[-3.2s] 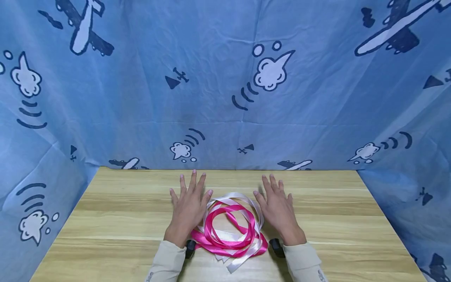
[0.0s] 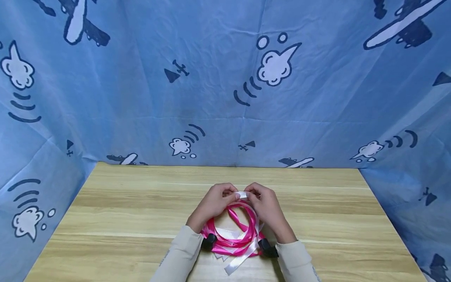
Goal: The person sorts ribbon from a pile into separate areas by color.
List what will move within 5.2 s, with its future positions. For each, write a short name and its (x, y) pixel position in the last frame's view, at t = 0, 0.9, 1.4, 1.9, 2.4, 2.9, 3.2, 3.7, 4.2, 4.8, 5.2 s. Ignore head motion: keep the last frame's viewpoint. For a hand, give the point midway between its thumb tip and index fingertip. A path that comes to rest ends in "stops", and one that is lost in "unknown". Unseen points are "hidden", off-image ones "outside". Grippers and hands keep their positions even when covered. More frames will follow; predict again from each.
white satin ribbon: (242, 194) (243, 191) (240, 190) (237, 188) (232, 187) (227, 187) (226, 187) (225, 187) (227, 187) (229, 182) (229, 174)
left hand: (247, 196) (230, 190) (215, 189) (199, 186) (183, 185) (166, 184) (160, 184) (153, 183) (148, 182) (148, 176) (154, 169)
right hand: (253, 193) (271, 191) (280, 188) (292, 186) (296, 185) (300, 185) (304, 186) (312, 187) (324, 188) (327, 183) (321, 174)

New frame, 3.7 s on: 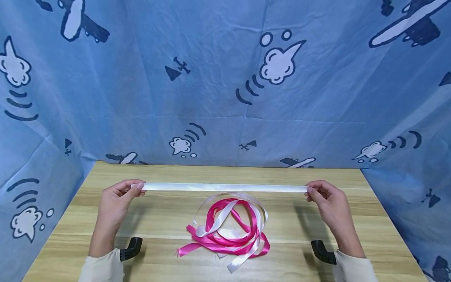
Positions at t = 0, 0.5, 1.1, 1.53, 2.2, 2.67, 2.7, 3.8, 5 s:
white satin ribbon: (227, 187) (229, 187) (231, 182) (230, 173) stops
left hand: (153, 183) (148, 182) (148, 176) (154, 168) (162, 166) (166, 169) (166, 169) (163, 168) (175, 172)
right hand: (314, 187) (326, 188) (329, 183) (322, 174) (314, 173) (312, 176) (312, 176) (316, 170) (309, 174)

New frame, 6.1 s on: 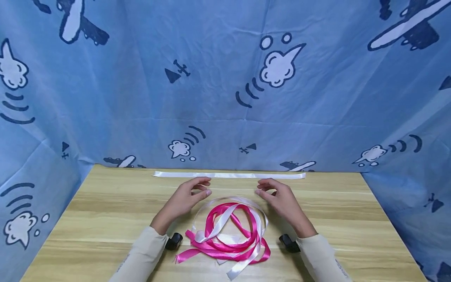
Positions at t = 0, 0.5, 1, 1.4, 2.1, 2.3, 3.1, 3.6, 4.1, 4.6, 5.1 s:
left hand: (218, 186) (225, 186) (230, 190) (233, 193) (234, 201) (235, 202) (238, 201) (235, 201) (230, 201) (221, 200) (203, 193)
right hand: (265, 187) (256, 190) (251, 195) (247, 197) (248, 202) (248, 202) (250, 198) (250, 199) (258, 197) (269, 195) (285, 191)

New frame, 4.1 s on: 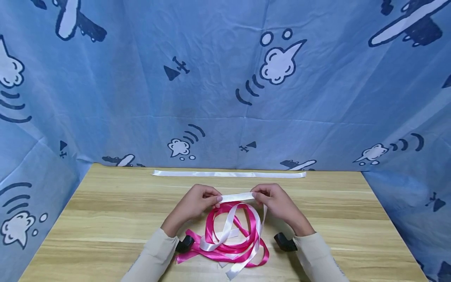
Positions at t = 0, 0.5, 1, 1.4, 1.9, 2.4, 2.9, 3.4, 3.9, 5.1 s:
white satin ribbon: (237, 197) (238, 195) (237, 192) (235, 189) (232, 186) (231, 186) (230, 185) (229, 185) (228, 185) (228, 179)
left hand: (230, 200) (220, 199) (203, 192) (193, 188) (179, 181) (167, 181) (157, 180) (153, 181) (153, 181) (162, 178)
right hand: (258, 196) (269, 194) (285, 190) (290, 189) (299, 186) (310, 186) (316, 184) (319, 182) (319, 182) (308, 179)

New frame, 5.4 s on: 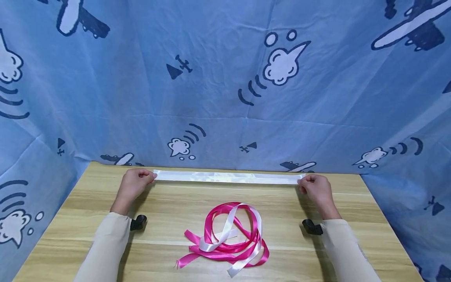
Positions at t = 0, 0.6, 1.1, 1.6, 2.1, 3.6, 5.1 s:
left hand: (163, 177) (168, 178) (168, 177) (163, 177) (167, 170) (242, 195) (252, 211)
right hand: (307, 183) (307, 184) (307, 184) (310, 182) (315, 181) (276, 199) (262, 213)

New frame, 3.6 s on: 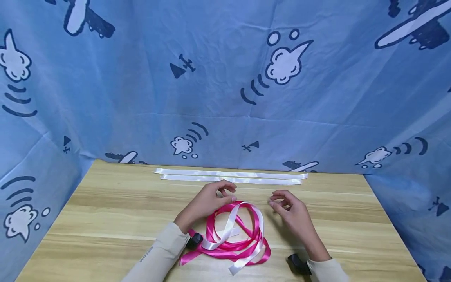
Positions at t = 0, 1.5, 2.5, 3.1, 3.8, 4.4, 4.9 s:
white satin ribbon: (250, 206) (252, 209) (254, 208) (253, 209) (252, 198) (249, 195) (243, 193)
left hand: (244, 194) (254, 210) (256, 208) (254, 207) (235, 196) (214, 191) (190, 188)
right hand: (278, 198) (264, 212) (267, 207) (267, 210) (286, 198) (299, 197) (309, 195)

